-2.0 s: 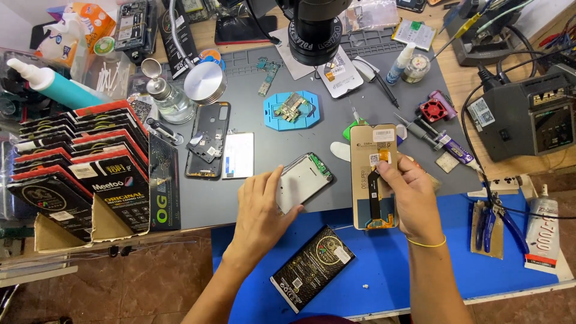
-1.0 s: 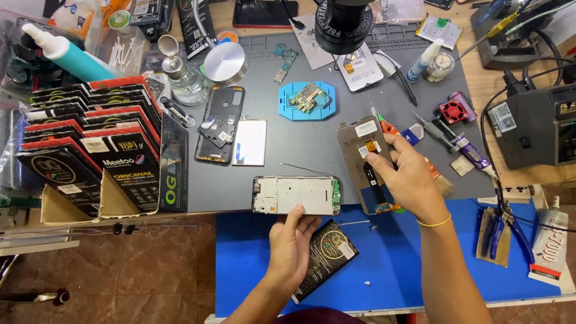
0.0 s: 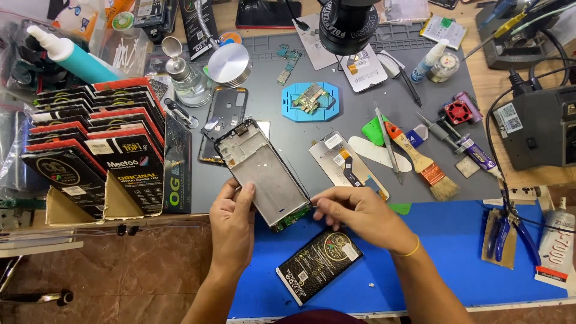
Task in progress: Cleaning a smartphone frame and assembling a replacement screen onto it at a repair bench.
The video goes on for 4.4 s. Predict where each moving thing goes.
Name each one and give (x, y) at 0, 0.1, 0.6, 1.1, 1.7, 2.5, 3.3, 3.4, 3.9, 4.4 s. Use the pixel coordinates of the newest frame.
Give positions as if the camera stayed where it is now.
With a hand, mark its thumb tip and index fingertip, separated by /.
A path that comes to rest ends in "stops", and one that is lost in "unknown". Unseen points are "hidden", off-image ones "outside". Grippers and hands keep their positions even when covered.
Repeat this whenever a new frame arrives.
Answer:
smartphone mid-frame: (264, 175) (264, 173) (263, 172) (265, 170) (273, 164) (274, 165) (267, 145) (272, 146) (286, 151) (316, 146)
replacement screen with flex cable: (349, 167) (349, 167) (349, 167) (349, 167) (349, 167) (349, 167) (345, 171) (345, 170) (345, 172) (376, 146)
small green circuit board with antenna wire: (293, 217) (294, 215) (292, 215) (298, 212) (291, 209) (268, 215) hidden hidden hidden hidden
left hand: (249, 185)/(255, 175) (250, 183)/(255, 172) (252, 183)/(256, 170) (290, 209)/(258, 167) (281, 194)/(248, 154) (286, 201)/(273, 170) (287, 183)/(263, 151) (291, 185)/(265, 152) (294, 195)/(278, 158) (316, 198)/(304, 156)
right hand: (322, 199)/(312, 203) (317, 201)/(308, 198) (310, 206)/(304, 192) (307, 203)/(303, 196) (303, 199)/(301, 187) (304, 191)/(303, 189) (346, 208)/(379, 173) (347, 209)/(378, 174) (366, 179)/(361, 183) (396, 172)/(362, 152)

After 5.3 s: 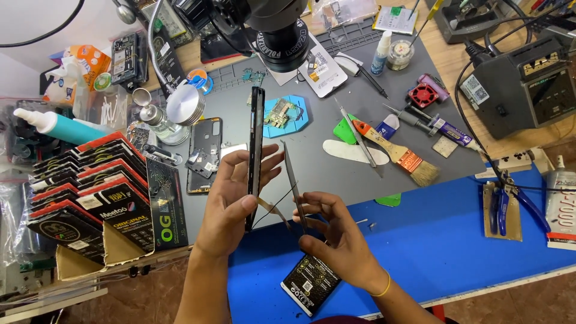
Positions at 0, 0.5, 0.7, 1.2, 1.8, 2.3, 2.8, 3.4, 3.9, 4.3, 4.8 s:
replacement screen with flex cable: (293, 187) (290, 192) (291, 192) (290, 192) (290, 192) (292, 195) (290, 192) (312, 177) (328, 178) (351, 173) (365, 172)
left hand: (254, 197)/(255, 157) (255, 198)/(252, 156) (252, 203)/(252, 159) (250, 207)/(249, 161) (253, 208)/(250, 163) (252, 206)/(248, 164) (248, 208)/(247, 167) (262, 215)/(252, 158) (258, 215)/(251, 158) (258, 217)/(253, 159) (255, 211)/(245, 154)
right hand: (301, 239)/(305, 197) (299, 243)/(303, 205) (298, 239)/(303, 203) (297, 242)/(303, 206) (296, 244)/(303, 206) (299, 244)/(306, 207) (299, 242)/(308, 205) (309, 229)/(320, 192) (321, 237)/(333, 192) (332, 229)/(348, 189) (337, 227)/(355, 187)

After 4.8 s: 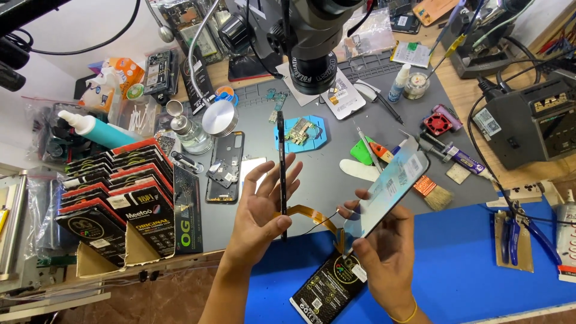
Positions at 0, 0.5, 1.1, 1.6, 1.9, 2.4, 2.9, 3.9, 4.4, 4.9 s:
smartphone mid-frame: (283, 175) (276, 174) (277, 178) (282, 178) (281, 175) (296, 173) (294, 170) (311, 171) (308, 166) (321, 172)
replacement screen with flex cable: (387, 192) (351, 196) (339, 198) (338, 197) (352, 195) (363, 191) (378, 191) (357, 187) (354, 188) (337, 185)
left hand: (286, 220)/(276, 168) (284, 226)/(275, 161) (283, 230)/(276, 161) (286, 234)/(282, 165) (284, 230)/(288, 173) (289, 232)/(281, 202) (284, 222)/(280, 168) (296, 221)/(277, 168) (294, 213)/(272, 174) (301, 222)/(276, 171)
right hand: (360, 242)/(376, 206) (341, 247)/(349, 213) (335, 245)/(339, 215) (335, 244)/(340, 212) (343, 247)/(349, 212) (349, 243)/(360, 208) (349, 242)/(371, 203) (325, 232)/(353, 200) (330, 233)/(349, 199) (319, 235)/(339, 199)

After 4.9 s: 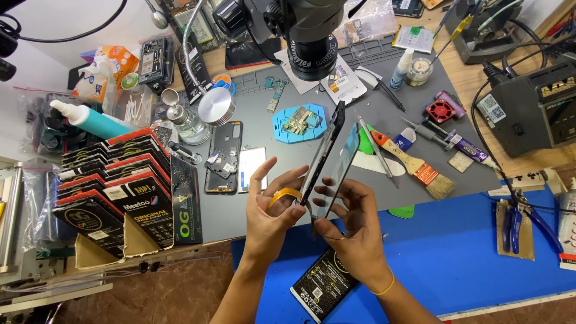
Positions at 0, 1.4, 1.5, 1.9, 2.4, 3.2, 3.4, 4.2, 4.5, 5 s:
smartphone mid-frame: (320, 158) (343, 169) (343, 169) (341, 174) (318, 187) (291, 171) (291, 171) (293, 172) stops
replacement screen with flex cable: (337, 172) (350, 177) (350, 177) (352, 176) (325, 187) (301, 176) stops
left hand: (301, 209)/(275, 158) (318, 218)/(266, 157) (320, 218)/(270, 156) (282, 183)/(290, 162) (335, 174)/(313, 146) (298, 150)/(291, 137) (298, 152)/(293, 140) (297, 156)/(295, 144) (296, 159)/(296, 142) (301, 161)/(297, 144)
right hand: (319, 223)/(339, 186) (328, 213)/(345, 177) (327, 214)/(342, 176) (338, 205)/(340, 173) (322, 210)/(324, 181) (319, 225)/(321, 203) (323, 225)/(317, 213) (342, 225)/(323, 217) (349, 226)/(323, 219) (332, 232)/(330, 224)

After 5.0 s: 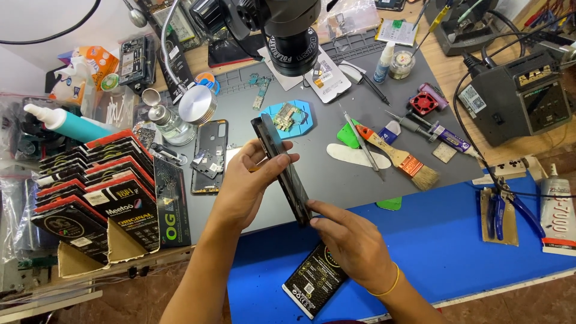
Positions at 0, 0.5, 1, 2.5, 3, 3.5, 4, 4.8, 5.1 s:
smartphone mid-frame: (279, 173) (276, 177) (287, 179) (298, 175) (296, 175) (303, 165) (310, 166) (286, 166) (277, 163)
replacement screen with flex cable: (285, 170) (283, 171) (293, 177) (303, 174) (299, 175) (301, 182) (311, 169) (289, 169) (279, 167)
small green circuit board with antenna wire: hidden hidden hidden hidden hidden hidden (286, 199) (275, 201) (269, 198)
left hand: (284, 158)/(280, 141) (281, 163)/(281, 144) (296, 170)/(287, 142) (312, 181)/(290, 140) (312, 176)/(288, 138) (305, 143)/(277, 137) (207, 147)/(236, 129) (267, 177)/(287, 159) (256, 170)/(281, 153)
right hand: (319, 228)/(315, 220) (331, 219)/(310, 214) (320, 209)/(312, 190) (313, 216)/(309, 181) (312, 216)/(305, 186) (323, 185)/(313, 172) (333, 180)/(322, 172) (308, 174)/(296, 168) (301, 176)/(305, 163)

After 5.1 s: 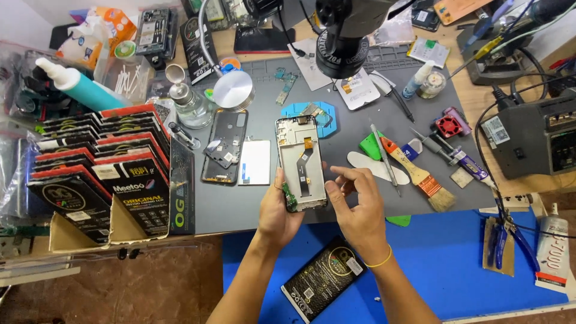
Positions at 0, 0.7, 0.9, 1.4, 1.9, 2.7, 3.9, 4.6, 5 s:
smartphone mid-frame: (301, 163) (297, 162) (293, 162) (289, 160) (290, 162) (294, 165) (294, 162) (301, 168) (300, 167)
small green circuit board with antenna wire: (289, 197) (293, 205) (295, 205) (302, 205) (301, 207) (308, 209) (315, 206) (319, 214) (319, 214)
left hand: (280, 167)/(306, 153) (279, 172)/(302, 160) (267, 174)/(295, 153) (259, 171)/(293, 149) (260, 171)/(294, 151) (299, 219)/(292, 157) (312, 210)/(292, 157) (311, 216)/(292, 166) (312, 217)/(292, 167)
right hand: (329, 181)/(333, 168) (289, 196)/(294, 192) (302, 199)/(303, 190) (316, 208)/(318, 198) (316, 206)/(316, 202) (331, 203)/(332, 195) (338, 199)/(335, 181) (326, 197)/(330, 177) (328, 195)/(338, 166)

